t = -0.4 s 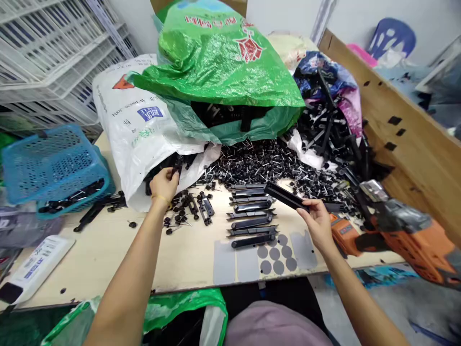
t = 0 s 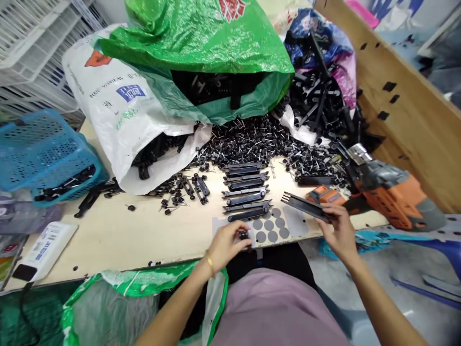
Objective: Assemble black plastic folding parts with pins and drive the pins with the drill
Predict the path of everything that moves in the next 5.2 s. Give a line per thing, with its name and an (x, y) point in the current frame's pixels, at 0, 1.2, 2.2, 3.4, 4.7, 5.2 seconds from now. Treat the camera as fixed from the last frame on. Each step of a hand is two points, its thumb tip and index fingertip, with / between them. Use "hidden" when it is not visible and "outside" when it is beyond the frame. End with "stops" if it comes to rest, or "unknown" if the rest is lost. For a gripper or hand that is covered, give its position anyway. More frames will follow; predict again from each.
long black plastic channel: (305, 207) (298, 208) (293, 209) (256, 224) (268, 236) (275, 242)
short black plastic link: (242, 234) (286, 203) hidden (253, 253) hidden hidden
black forked plastic arm: hidden hidden hidden (311, 111) (281, 197) (296, 211)
left hand: (252, 239)/(249, 231) (288, 209)/(285, 199) (284, 206)/(284, 196) (260, 219)/(264, 218) (267, 247)/(265, 234) (270, 254)/(270, 245)
right hand: (316, 221)/(321, 212) (299, 216)/(297, 200) (295, 217)/(291, 200) (305, 115)/(304, 121) (275, 214)/(270, 223) (282, 222)/(279, 232)

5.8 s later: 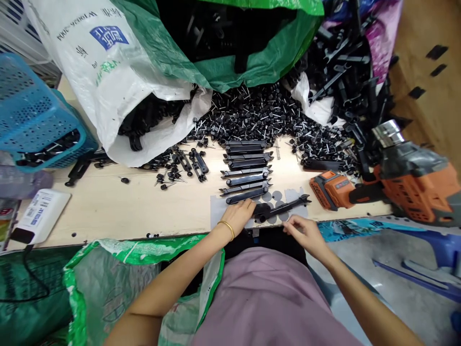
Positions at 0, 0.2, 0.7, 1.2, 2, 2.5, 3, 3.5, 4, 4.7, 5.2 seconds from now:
long black plastic channel: (259, 210) (260, 209) (251, 213) (248, 212) (248, 212) (248, 212) (246, 212) (249, 211) stops
black-headed metal pin: hidden hidden hidden hidden (202, 146) (214, 214) (219, 215) (231, 216) hidden hidden hidden
black-headed metal pin: hidden hidden hidden hidden (288, 134) (274, 209) (266, 210) (266, 209) hidden hidden hidden
left hand: (248, 212)/(255, 208) (246, 220)/(250, 213) (220, 223)/(221, 216) (204, 155)/(207, 146) (203, 147)/(201, 137) (221, 218)/(216, 212) (224, 218)/(221, 212) (229, 222)/(230, 217) (232, 221)/(230, 212) (248, 235)/(247, 247) (250, 222)/(258, 209)
right hand: (282, 226)/(285, 231) (279, 222)/(276, 210) (274, 219)/(271, 208) (281, 142)/(279, 137) (287, 136)/(287, 130) (279, 208)/(277, 204) (267, 212)/(270, 208) (268, 208)/(268, 208) (267, 212)/(264, 203) (244, 223)/(228, 218) (273, 222)/(266, 211)

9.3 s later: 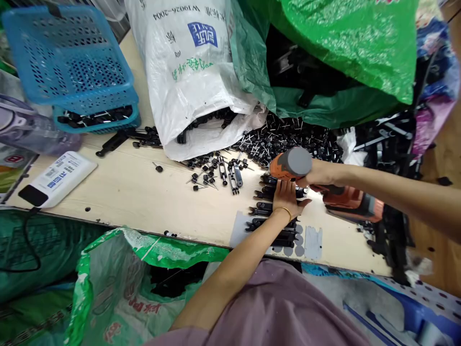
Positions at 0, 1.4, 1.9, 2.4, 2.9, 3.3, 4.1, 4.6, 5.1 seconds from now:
orange cordless drill: (317, 180) (316, 228) (324, 258) (307, 262) (301, 292) (325, 286) (366, 197) (379, 221) (372, 223)
left hand: (311, 198)/(292, 182) (311, 229)/(294, 215) (311, 243)/(296, 221) (309, 245)/(295, 225) (298, 252)/(295, 226) (301, 254)/(294, 224) (294, 183)/(289, 167) (293, 183)/(289, 167) (295, 186)/(293, 169)
right hand: (299, 187)/(300, 184) (300, 232)/(297, 227) (303, 258)/(300, 250) (298, 262)/(289, 250) (294, 293)/(284, 270) (311, 287)/(300, 268) (338, 201)/(336, 194) (348, 221)/(339, 211) (343, 227)/(334, 216)

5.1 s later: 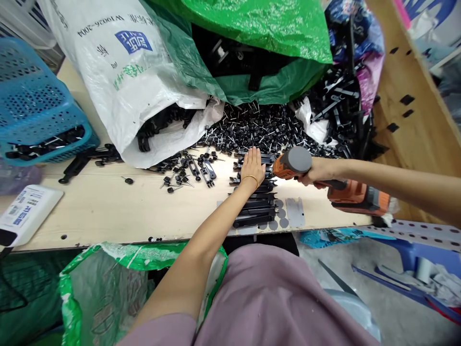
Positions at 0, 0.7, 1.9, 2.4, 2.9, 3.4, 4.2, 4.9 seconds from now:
orange cordless drill: (318, 175) (312, 191) (330, 232) (316, 230) (368, 233) (383, 199) (372, 197) (372, 197)
long black plastic channel: (256, 221) (256, 221) hidden hidden (247, 215) (246, 215) (248, 214) (244, 213)
left hand: (264, 166)/(258, 150) (260, 180)/(258, 162) (262, 208)/(260, 190) (261, 210)/(260, 191) (275, 222)/(269, 215) (275, 222)/(271, 220) (275, 232)/(275, 225) (239, 217)/(242, 228)
right hand: (303, 188)/(296, 181) (303, 202)/(296, 198) (316, 242)/(309, 233) (307, 244)/(300, 231) (353, 230)/(346, 218) (366, 197)/(364, 186) (306, 214)/(303, 206) (262, 167)/(261, 160)

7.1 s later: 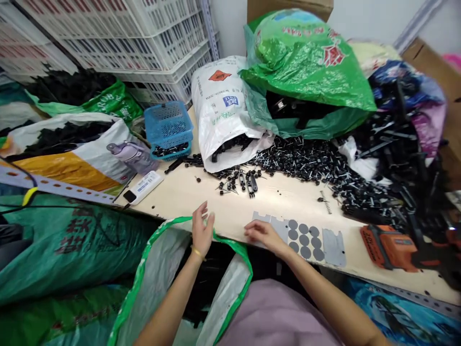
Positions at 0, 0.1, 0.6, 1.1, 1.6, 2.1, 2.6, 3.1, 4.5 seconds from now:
long black plastic channel: hidden hidden (299, 123) (312, 159) (319, 221) (307, 233) (305, 222) stops
short black plastic link: (242, 181) (242, 181) (256, 173) (256, 176) (258, 189) (265, 197) (293, 215) stops
short black plastic link: (233, 183) (233, 183) (233, 183) (242, 182) (240, 186) (237, 195) (243, 201) stops
left hand: (212, 214)/(206, 204) (234, 196)/(230, 186) (256, 188)/(252, 177) (256, 189)/(252, 177) (253, 201)/(259, 195) (261, 200)/(262, 197) (291, 223)/(289, 216) (291, 222)/(294, 212) (288, 217)/(290, 207)
right hand: (248, 232)/(246, 231) (270, 213)/(268, 213) (295, 130)/(296, 121) (321, 175)/(319, 172) (338, 227)/(333, 223) (306, 218)/(308, 217) (303, 231)/(305, 225) (301, 229)/(297, 217) (301, 228)/(298, 219)

